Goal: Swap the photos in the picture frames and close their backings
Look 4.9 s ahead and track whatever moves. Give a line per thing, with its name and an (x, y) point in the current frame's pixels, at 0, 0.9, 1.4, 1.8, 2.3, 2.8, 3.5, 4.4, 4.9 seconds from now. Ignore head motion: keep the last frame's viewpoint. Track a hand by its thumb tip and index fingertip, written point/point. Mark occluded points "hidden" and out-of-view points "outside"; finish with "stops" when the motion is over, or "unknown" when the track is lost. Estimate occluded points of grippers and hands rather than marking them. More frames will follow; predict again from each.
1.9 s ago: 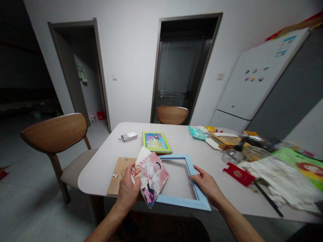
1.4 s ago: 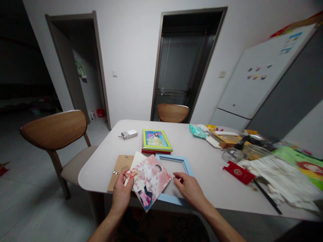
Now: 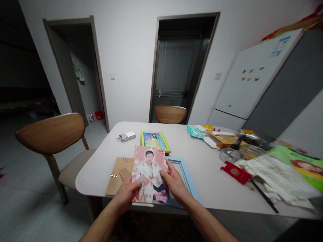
pink portrait photo with cream paper insert: (150, 175) (148, 171) (148, 171) (148, 171) (149, 170) (159, 185) (171, 178) (169, 174) (168, 175)
left hand: (143, 184)/(145, 174) (143, 179)/(140, 171) (141, 175)/(140, 170) (140, 174)/(138, 169) (142, 174)/(141, 171) (161, 186)/(166, 187) (162, 208)/(161, 190) (159, 208)/(161, 198) (157, 208)/(161, 194)
right hand: (160, 170)/(162, 156) (156, 174)/(152, 176) (159, 172)/(153, 174) (159, 173)/(152, 172) (160, 171)/(154, 173) (165, 168)/(155, 172) (182, 171)/(180, 163) (180, 167)/(178, 163) (178, 167)/(175, 164)

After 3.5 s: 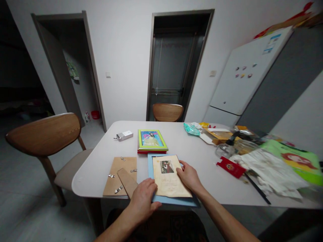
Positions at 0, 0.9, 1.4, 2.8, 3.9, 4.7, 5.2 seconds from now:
light blue picture frame: (169, 177) (169, 177) (169, 177) (169, 177) (169, 177) (161, 177) (160, 176)
brown backing board with stand: (122, 176) (122, 176) (122, 176) (122, 176) (118, 174) (160, 176) (159, 176)
left hand: (160, 206)/(159, 189) (157, 206)/(160, 196) (155, 206)/(159, 192) (158, 211)/(159, 195) (114, 192)/(113, 180) (160, 203)/(157, 193) (158, 205)/(155, 194)
right hand: (179, 168)/(177, 161) (177, 164)/(175, 160) (176, 165)/(173, 162) (153, 170)/(151, 169) (124, 185)/(123, 173) (169, 184)/(164, 177) (166, 197)/(160, 190)

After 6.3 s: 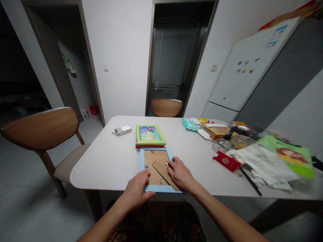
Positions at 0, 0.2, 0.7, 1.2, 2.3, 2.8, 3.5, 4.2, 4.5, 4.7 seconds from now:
light blue picture frame: (158, 169) (158, 169) (157, 169) (158, 169) (157, 172) (161, 173) (179, 160) (191, 159) stops
pink portrait photo with cream paper insert: hidden hidden hidden hidden hidden hidden (180, 159) (190, 158) stops
left hand: (152, 195)/(150, 186) (152, 194)/(150, 186) (153, 196)/(151, 186) (152, 196)/(150, 187) (152, 203)/(151, 190) (164, 204)/(165, 189) (174, 171)/(165, 156) (177, 175)/(176, 165) (153, 153)/(152, 144) (145, 148)/(144, 139)
right hand: (168, 165)/(167, 165) (168, 165)/(167, 165) (168, 166)/(168, 168) (147, 167)/(145, 169) (153, 154)/(154, 154) (168, 151)/(166, 152) (191, 163)/(192, 157) (202, 156)/(200, 152) (175, 144)/(175, 140) (162, 137)/(164, 136)

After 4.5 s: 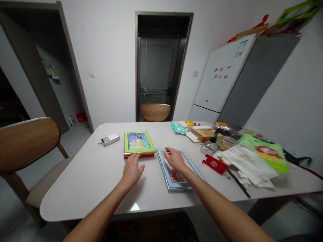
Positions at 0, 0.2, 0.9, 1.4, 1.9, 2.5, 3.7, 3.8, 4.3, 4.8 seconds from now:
lime green picture frame: (138, 143) (139, 143) (147, 161) (141, 188) (141, 186) (141, 185) (138, 180) (138, 180) (141, 186) (139, 186)
brown backing board with stand: hidden hidden hidden (139, 189) (138, 186) (138, 187) (152, 183) (146, 181) (140, 186) (137, 187)
left hand: (142, 165)/(141, 155) (134, 160)/(132, 150) (139, 162)/(133, 150) (126, 188)/(122, 171) (123, 191)/(119, 174) (123, 196)/(122, 178) unknown
right hand: (165, 153)/(165, 148) (151, 145)/(153, 144) (155, 179)/(153, 160) (128, 229)/(117, 203) (136, 204)/(131, 193) (152, 175)/(149, 175) (142, 199)/(137, 195) (142, 200)/(137, 198) (136, 199)/(135, 195) (136, 165)/(135, 165)

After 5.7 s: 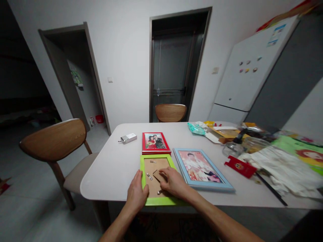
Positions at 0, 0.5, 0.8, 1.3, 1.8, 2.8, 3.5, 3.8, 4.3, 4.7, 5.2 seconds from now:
yellow-dress photo with cream paper insert: hidden hidden (162, 178) (166, 176) (159, 171) (140, 177) (140, 157) (151, 169) (163, 173) (162, 174) (161, 175)
brown backing board with stand: (160, 177) (143, 171) (121, 178) (122, 180) (118, 179) stops
left hand: (146, 185)/(142, 172) (132, 170)/(132, 172) (112, 177)/(112, 177) (122, 179)/(119, 168) (165, 191)/(165, 171) (131, 191)/(129, 179) (135, 175)/(136, 164) (143, 174)/(141, 167) (152, 193)/(152, 179) (153, 194)/(153, 180) (155, 194)/(156, 183)
right hand: (163, 182)/(160, 175) (157, 172)/(156, 165) (174, 174)/(174, 169) (177, 167)/(176, 156) (169, 163)/(168, 153) (165, 174)/(162, 167) (144, 165)/(142, 163) (162, 167)/(157, 165) (171, 167)/(163, 161) unknown

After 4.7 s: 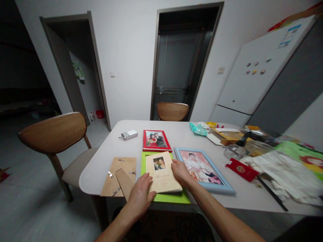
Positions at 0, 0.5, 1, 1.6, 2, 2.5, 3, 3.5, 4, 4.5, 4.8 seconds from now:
brown backing board with stand: (120, 176) (120, 176) (120, 178) (137, 174) (158, 175) stops
left hand: (153, 192)/(154, 178) (155, 192)/(156, 181) (117, 200)/(116, 180) (137, 193)/(134, 177) (157, 195)/(156, 180) (157, 206)/(154, 185) (157, 205)/(154, 186) (155, 206)/(153, 192) (154, 205)/(151, 194) stops

